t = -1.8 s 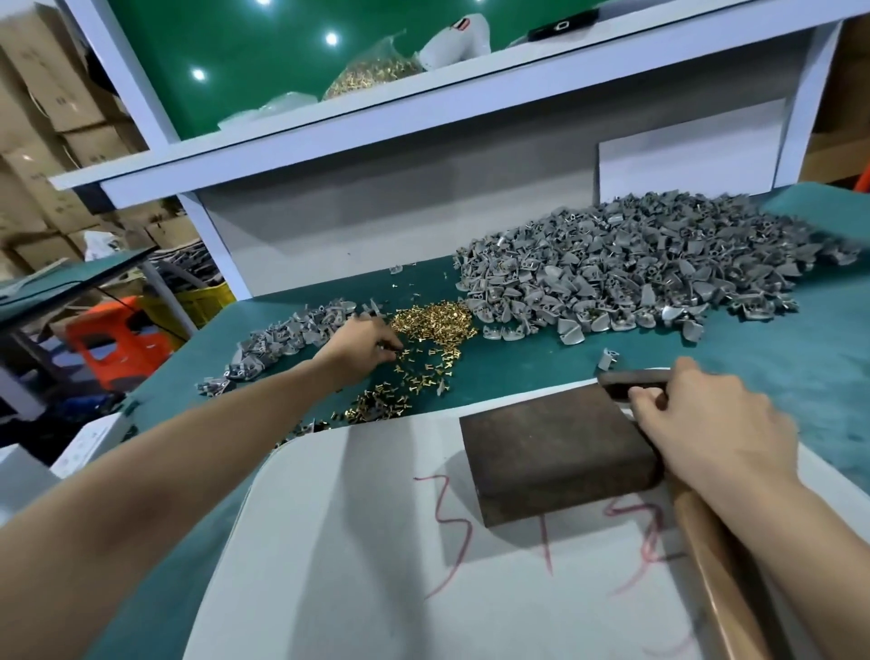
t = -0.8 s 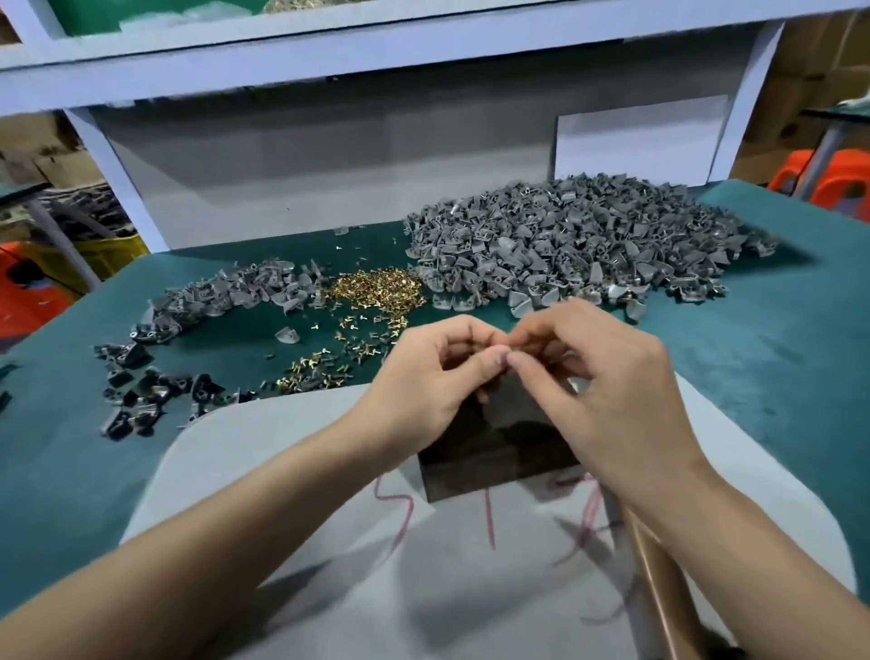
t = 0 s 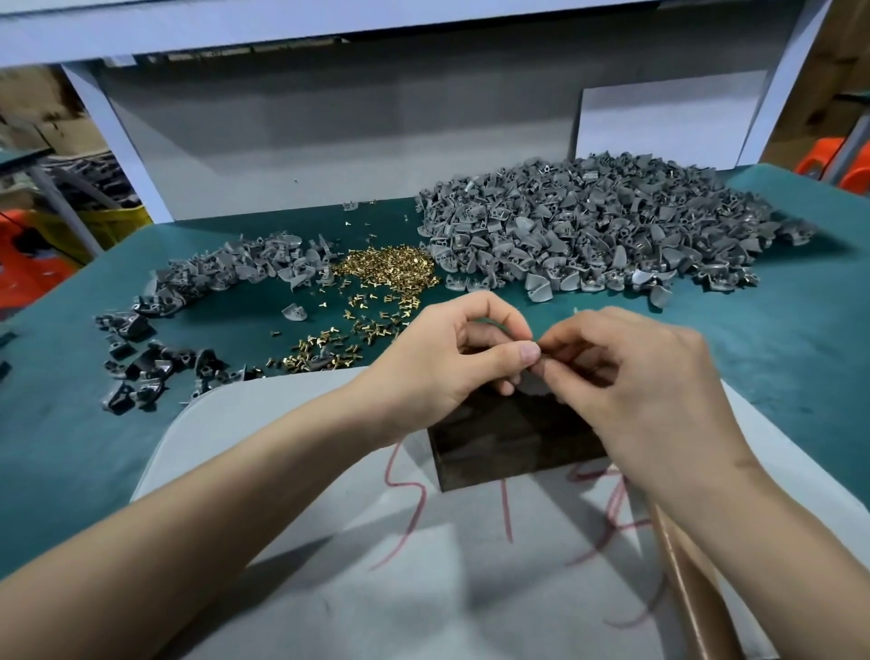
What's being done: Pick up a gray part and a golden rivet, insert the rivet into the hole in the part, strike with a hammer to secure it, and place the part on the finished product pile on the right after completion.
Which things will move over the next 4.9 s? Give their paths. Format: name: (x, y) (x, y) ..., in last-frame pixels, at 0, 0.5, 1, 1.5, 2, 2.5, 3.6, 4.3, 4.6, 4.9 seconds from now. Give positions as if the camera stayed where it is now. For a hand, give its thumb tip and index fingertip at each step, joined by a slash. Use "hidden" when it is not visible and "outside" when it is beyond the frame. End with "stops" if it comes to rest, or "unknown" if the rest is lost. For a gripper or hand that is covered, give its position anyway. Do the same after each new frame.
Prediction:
gray plastic part: (531, 380) (518, 339) (519, 350) (528, 338) (531, 343) (535, 342) (533, 344) (534, 350) (535, 355) (537, 348)
golden rivet: hidden hidden (527, 347) (542, 338) hidden hidden hidden (544, 352) (544, 349) (544, 345)
left hand: (532, 354)/(525, 345) (517, 367)/(543, 329) (527, 381)/(547, 303) (523, 364)/(545, 323) (518, 356)/(550, 321) (524, 362)/(544, 330) (525, 366)/(532, 336) (526, 374)/(538, 345) (529, 380)/(539, 349) (527, 371)/(539, 343)
right hand: (530, 367)/(527, 355) (555, 340)/(561, 338) (523, 349)/(526, 342) (541, 337)/(545, 335) (535, 345)/(540, 345) (537, 338)/(539, 336) (536, 341)/(538, 348) (534, 348)/(534, 350) (534, 353)/(537, 360) (537, 348)/(538, 360)

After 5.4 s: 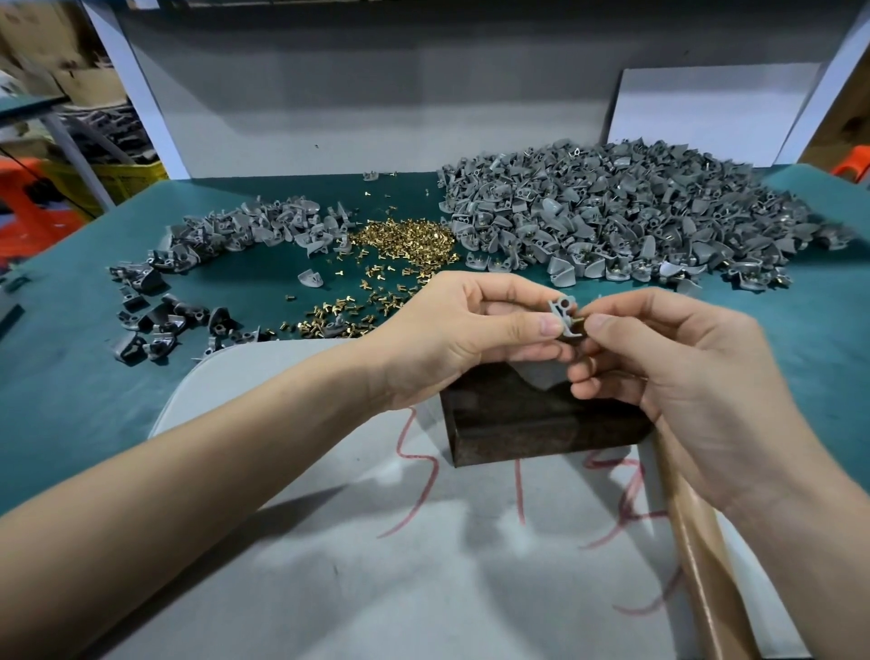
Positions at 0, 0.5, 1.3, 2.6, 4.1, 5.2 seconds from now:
hammer with wooden handle: (695, 531) (695, 531) (695, 531) (695, 531) (695, 531) (770, 497)
gray plastic part: (564, 317) (572, 329) (569, 326) (567, 336) (565, 329) (530, 362)
golden rivet: (578, 321) (582, 333) (579, 330) (574, 345) (576, 331) (531, 353)
left hand: (553, 333)/(572, 311) (556, 352)/(579, 318) (553, 344)/(576, 317) (551, 356)/(577, 331) (557, 346)/(569, 319) (513, 362)/(515, 352)
right hand: (581, 323)/(580, 327) (569, 347)/(585, 349) (568, 335)/(586, 348) (562, 350)/(577, 357) (650, 317)/(657, 344) (587, 297)/(632, 354)

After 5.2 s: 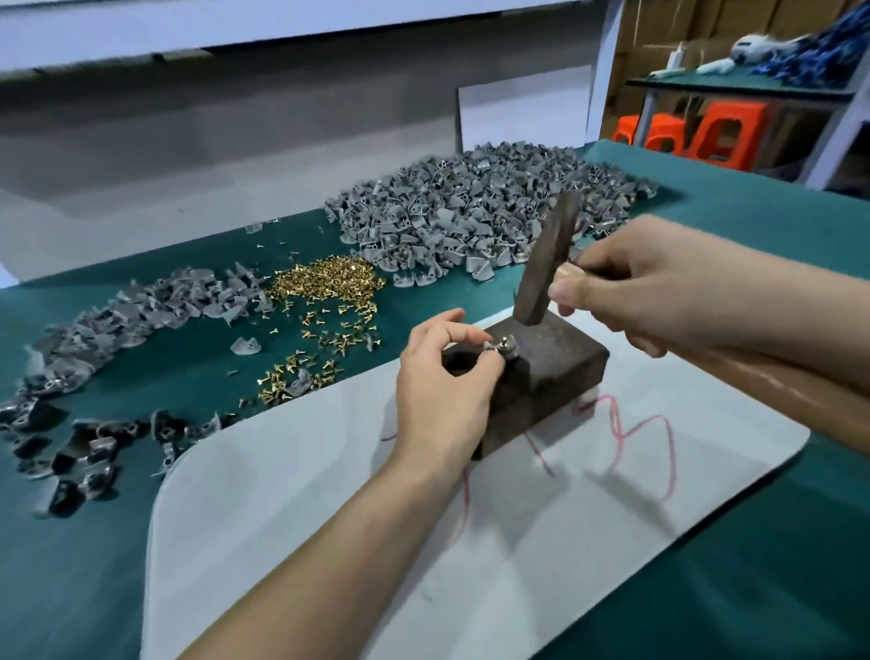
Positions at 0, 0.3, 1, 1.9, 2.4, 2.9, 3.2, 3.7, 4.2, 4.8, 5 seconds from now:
hammer with wooden handle: (734, 369) (722, 408) (735, 411) (688, 394) (664, 430) (653, 423) stops
gray plastic part: (507, 348) (505, 351) (510, 355) (519, 349) (523, 359) hidden hidden hidden hidden hidden hidden
golden rivet: (504, 340) hidden hidden (514, 343) (519, 351) hidden hidden hidden hidden hidden hidden
left hand: (491, 354)/(494, 344) (496, 351)/(497, 349) (499, 354)/(503, 354) (506, 355)/(514, 360) (509, 358)/(513, 367) (332, 262)/(304, 230) (258, 296)/(260, 298) (254, 291)/(262, 289) (271, 310)/(284, 304) (282, 315)/(282, 329) (274, 302)/(279, 313)
right hand: (543, 280)/(591, 312) (522, 302)/(572, 327) (526, 300)/(577, 324) (567, 262)/(579, 292) (554, 307)/(587, 334) (556, 298)/(583, 323) (560, 296)/(591, 321) stops

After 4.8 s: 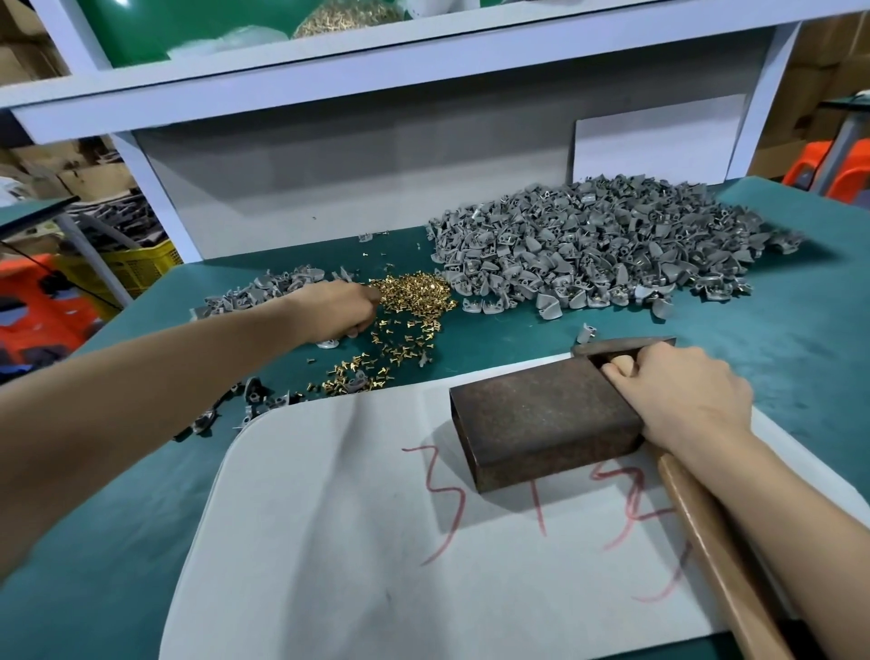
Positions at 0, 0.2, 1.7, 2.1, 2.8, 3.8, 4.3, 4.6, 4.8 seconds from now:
gray plastic part: hidden hidden (556, 319) (552, 333) (569, 336) stops
left hand: (358, 318)/(355, 330) (354, 306)/(356, 316) (549, 329)/(565, 300) (548, 324)/(550, 325) (557, 347)/(571, 310) (561, 345)/(575, 300) (563, 348)/(575, 304) stops
right hand: (616, 353)/(644, 390) (612, 352)/(641, 388) (577, 331)/(581, 332) (565, 336)/(571, 337) (577, 333)/(578, 335) (573, 336)/(576, 344) stops

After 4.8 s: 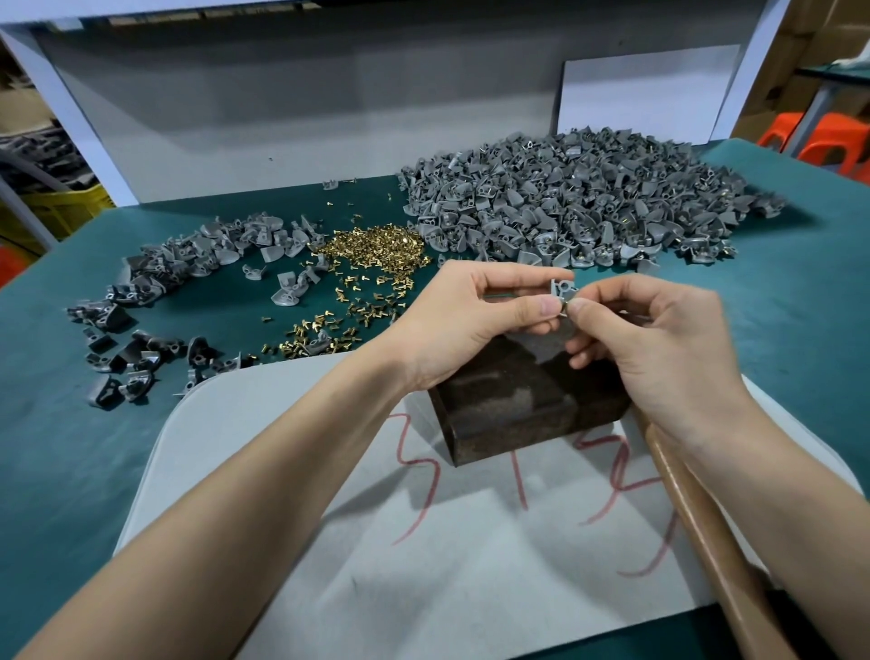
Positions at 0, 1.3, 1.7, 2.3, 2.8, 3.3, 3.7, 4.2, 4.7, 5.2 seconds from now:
hammer with wooden handle: (689, 498) (689, 498) (689, 498) (702, 510) (855, 458) (707, 506) (673, 537) (690, 520) (681, 518) (679, 493)
gray plastic part: (563, 294) (563, 294) (566, 295) (507, 335) (482, 354) (480, 356) (476, 361) (481, 355) (478, 357) (473, 358)
golden rivet: (567, 302) (573, 298) (576, 297) (523, 324) (482, 346) (481, 349) (480, 348) (479, 347) hidden hidden
left hand: (553, 309)/(569, 264) (551, 307)/(569, 266) (550, 310)/(567, 281) (512, 349)/(507, 333) (470, 354)/(474, 354) (466, 356)/(471, 360) stops
right hand: (561, 297)/(567, 307) (587, 289)/(575, 303) (598, 287)/(584, 302) (596, 334)/(649, 370) (625, 256)/(636, 305) (499, 276)/(521, 344) (490, 291)/(518, 360) (497, 273)/(533, 352) (486, 281)/(526, 358) (482, 283)/(519, 359)

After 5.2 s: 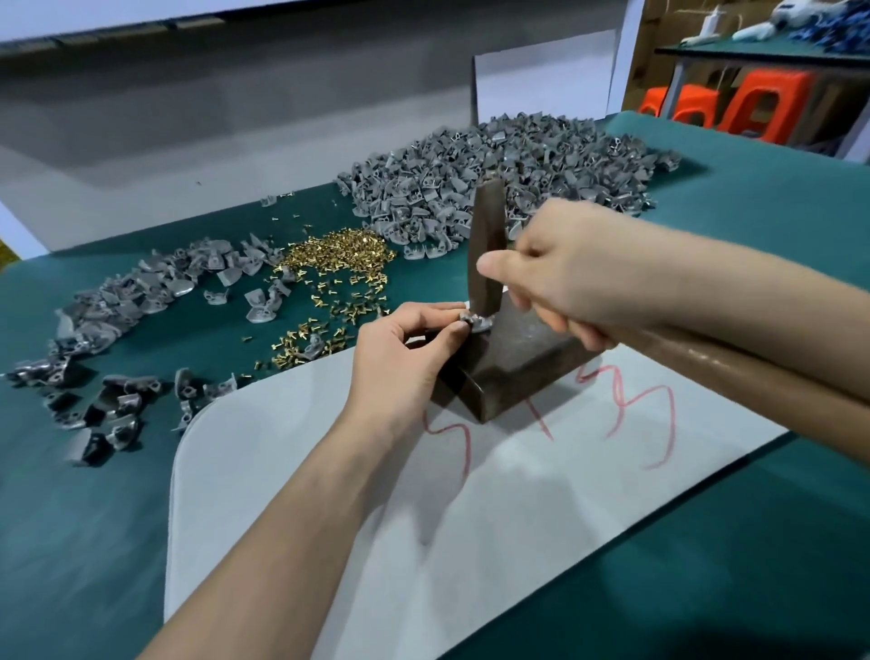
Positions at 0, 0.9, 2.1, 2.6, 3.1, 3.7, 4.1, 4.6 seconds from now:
hammer with wooden handle: (700, 359) (687, 366) (632, 401) (632, 402) (630, 402) (632, 401) (631, 399) (662, 415)
left hand: (466, 325)/(474, 322) (468, 323)/(474, 332) (218, 284)/(226, 281) (289, 264)/(298, 264) (313, 288)/(318, 289) (294, 294)/(309, 300) (304, 303)/(307, 296) (520, 309)/(527, 296)
right hand: (481, 244)/(527, 305) (584, 263)/(594, 288) (570, 275)/(595, 295) (576, 275)/(599, 299) (577, 274)/(605, 301) (579, 273)/(605, 300) (575, 273)/(607, 303) (535, 294)/(535, 262)

